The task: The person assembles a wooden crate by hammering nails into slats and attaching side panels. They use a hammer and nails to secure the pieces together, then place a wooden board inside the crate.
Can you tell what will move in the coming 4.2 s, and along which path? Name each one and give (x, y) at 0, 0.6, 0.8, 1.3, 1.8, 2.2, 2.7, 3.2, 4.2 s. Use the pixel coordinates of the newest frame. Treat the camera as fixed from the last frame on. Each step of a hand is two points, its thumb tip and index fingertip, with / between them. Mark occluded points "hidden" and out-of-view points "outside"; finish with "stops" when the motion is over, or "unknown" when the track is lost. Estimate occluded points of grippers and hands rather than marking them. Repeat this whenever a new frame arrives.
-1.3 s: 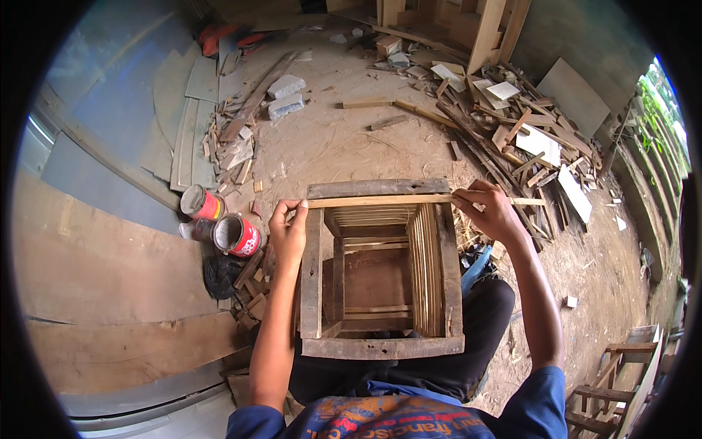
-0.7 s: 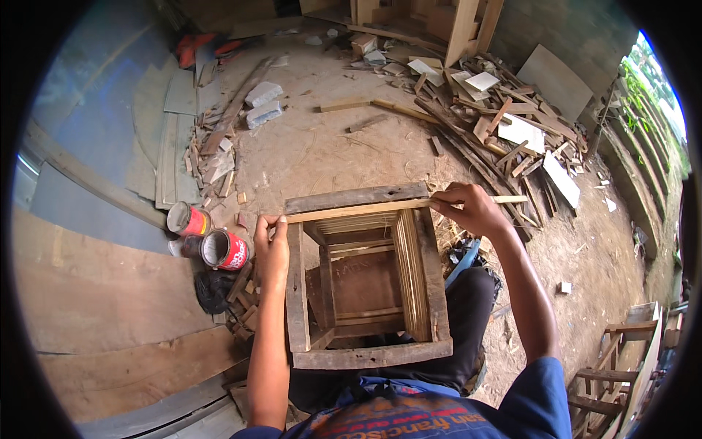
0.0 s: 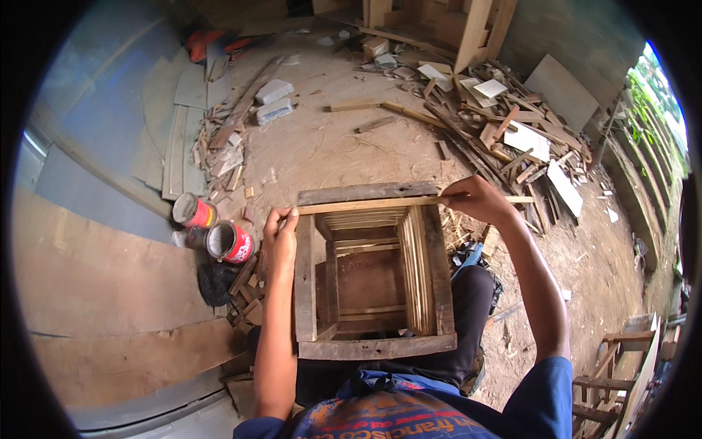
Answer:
long thin bamboo slat: (412, 201) (411, 199) (413, 200) (414, 199) (415, 200) (417, 198) (418, 196) (418, 195) (438, 191)
left hand: (294, 209)/(295, 214) (291, 189)/(293, 187) (291, 204)/(289, 205) (291, 207)/(290, 209) (297, 207)/(293, 205) (297, 206)/(291, 203) (295, 205)/(291, 205) (299, 205)/(286, 197) (423, 194)/(430, 187)
right hand: (444, 203)/(444, 198) (444, 201)/(441, 194) (446, 201)/(440, 193) (447, 201)/(443, 197) (447, 201)/(442, 192) (446, 201)/(440, 195) (439, 198)/(437, 192) (440, 199)/(438, 191) (508, 246)/(507, 243)

